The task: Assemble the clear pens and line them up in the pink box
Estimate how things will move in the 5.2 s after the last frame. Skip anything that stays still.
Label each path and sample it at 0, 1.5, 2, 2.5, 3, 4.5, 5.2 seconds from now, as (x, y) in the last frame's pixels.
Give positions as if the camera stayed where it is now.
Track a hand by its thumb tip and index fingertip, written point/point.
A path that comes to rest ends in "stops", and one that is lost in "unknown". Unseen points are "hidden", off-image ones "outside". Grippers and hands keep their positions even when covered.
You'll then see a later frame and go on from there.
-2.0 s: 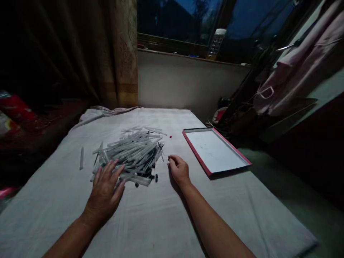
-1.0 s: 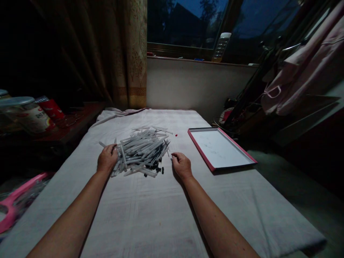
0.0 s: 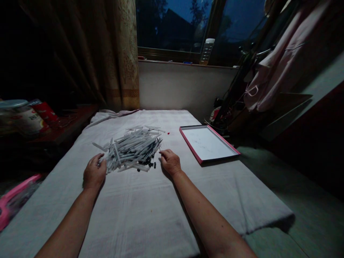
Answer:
clear pen barrel: hidden (146, 165) (153, 155) (149, 155) (145, 155) (145, 156) (146, 158)
left hand: (104, 159)/(104, 155) (136, 173)/(139, 167) (143, 161)/(146, 157) (141, 160)/(144, 157) (139, 159)/(140, 157) (140, 160)/(141, 157) (142, 164)/(143, 161)
right hand: (162, 157)/(158, 153) (161, 155)/(157, 155) (168, 151)/(167, 148) (170, 147)/(170, 148) (179, 138)/(182, 138) (171, 139)/(172, 139) (155, 153)/(151, 152)

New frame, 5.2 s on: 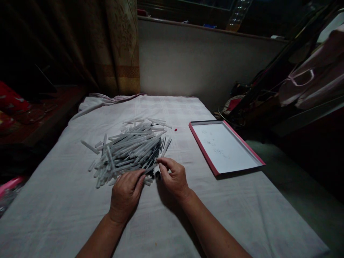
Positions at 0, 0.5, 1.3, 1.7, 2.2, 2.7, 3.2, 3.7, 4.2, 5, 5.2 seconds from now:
clear pen barrel: (149, 169) (144, 174) (148, 174) (147, 174) stops
left hand: (143, 177)/(145, 171) (137, 180)/(142, 174) (138, 179)/(144, 173) (139, 179)/(144, 173) (139, 179)/(144, 173) (139, 180)/(145, 174) (139, 180)/(144, 174) (139, 180)/(144, 174) (139, 180)/(145, 174) (141, 180)/(145, 175) (136, 179)/(140, 172)
right hand: (161, 164)/(155, 162) (163, 172)/(160, 172) (161, 173)/(157, 172) (160, 174)/(155, 173) (160, 174)/(154, 174) (157, 172)/(156, 178) (158, 174)/(155, 178) (158, 175)/(155, 175) (159, 176)/(155, 177) (158, 177)/(154, 174) (157, 177)/(152, 176)

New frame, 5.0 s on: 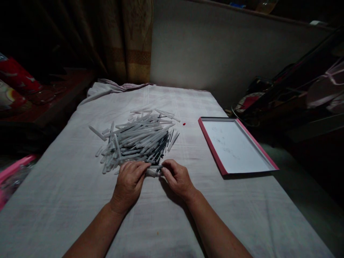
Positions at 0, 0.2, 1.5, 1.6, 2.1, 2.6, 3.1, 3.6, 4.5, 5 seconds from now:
shallow pink box: (235, 145) (235, 145) (235, 145) (235, 145) (235, 145) (235, 145) (235, 145) (235, 145) (235, 145) (221, 153)
clear pen barrel: (153, 167) (152, 167) (151, 162) (151, 161) (153, 170) (156, 166) (156, 168) (156, 171) (202, 138) (193, 140)
left hand: (146, 171)/(150, 166) (141, 169)/(146, 163) (132, 165)/(134, 159) (132, 165)/(134, 159) (141, 173)/(146, 165) (139, 169)/(142, 164) (141, 172)/(146, 166) (143, 174)/(148, 169) (133, 164)/(135, 156) (132, 164)/(135, 156)
right hand: (163, 170)/(160, 165) (162, 170)/(157, 168) (171, 160)/(170, 160) (171, 160)/(170, 159) (163, 173)/(159, 170) (169, 168)/(166, 166) (168, 170)/(164, 169) (167, 172)/(161, 172) (209, 145)/(205, 149) (198, 149)/(191, 151)

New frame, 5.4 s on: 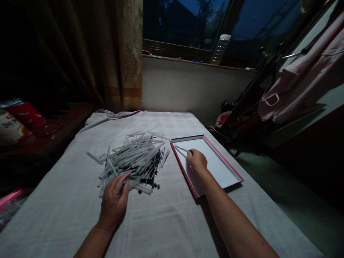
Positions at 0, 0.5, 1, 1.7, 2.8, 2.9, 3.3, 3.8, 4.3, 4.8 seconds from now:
clear pen barrel: hidden hidden hidden (133, 185) (144, 182) (144, 181) (146, 179) (138, 184) (139, 183) (144, 183)
thin black ink refill: hidden hidden hidden hidden (170, 162) (170, 162) (170, 162) (169, 163) (166, 166) (168, 169)
left hand: (127, 182)/(130, 174) (126, 182)/(130, 174) (126, 181)/(129, 174) (125, 181)/(128, 175) (137, 190)/(141, 181) (137, 190)/(142, 181) (141, 188)/(141, 182) (137, 188)/(138, 182) (136, 188)/(139, 182) (135, 192)/(138, 185)
right hand: (189, 152)/(187, 153) (179, 153)/(179, 156) (183, 160)/(181, 158) (165, 166)/(163, 164) (148, 178)/(148, 178) (149, 178)/(149, 177) (149, 174)/(149, 176) (172, 163)/(170, 164) (172, 164)/(169, 166) (170, 165)/(172, 165)

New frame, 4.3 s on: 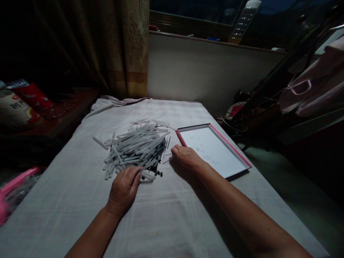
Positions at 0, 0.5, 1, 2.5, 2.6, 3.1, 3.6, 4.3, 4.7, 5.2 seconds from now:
clear pen barrel: (142, 170) (147, 170) (148, 170) (150, 172) stops
right hand: (176, 153)/(173, 155) (174, 155)/(176, 155) (172, 156)/(173, 156) (163, 170)/(157, 168) (163, 170)/(156, 167) (163, 170)/(161, 171) (162, 173)/(160, 170) (163, 173)/(161, 172) (163, 171)/(162, 172) (162, 172)/(162, 175)

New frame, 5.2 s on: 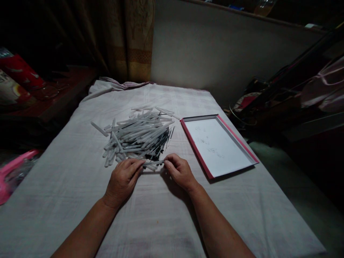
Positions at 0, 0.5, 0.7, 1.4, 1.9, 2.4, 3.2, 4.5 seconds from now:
clear pen barrel: (153, 163) (152, 164) (145, 165) (108, 159) (111, 159) (117, 158) (145, 165) (151, 170)
clear pen cap: hidden hidden hidden hidden (124, 151) (142, 153) (164, 156) (161, 165)
left hand: (141, 168)/(146, 162) (143, 170)/(146, 163) (136, 172)/(137, 166) (103, 162)/(105, 157) (105, 163)/(108, 157) (110, 165)/(112, 159) (137, 174)/(140, 166) (140, 178)/(144, 172)
right hand: (165, 162)/(164, 165) (163, 160)/(165, 169) (159, 162)/(159, 172) (117, 162)/(125, 160) (125, 159)/(126, 160) (140, 155)/(140, 150) (165, 156)/(167, 157) (158, 169)/(157, 170)

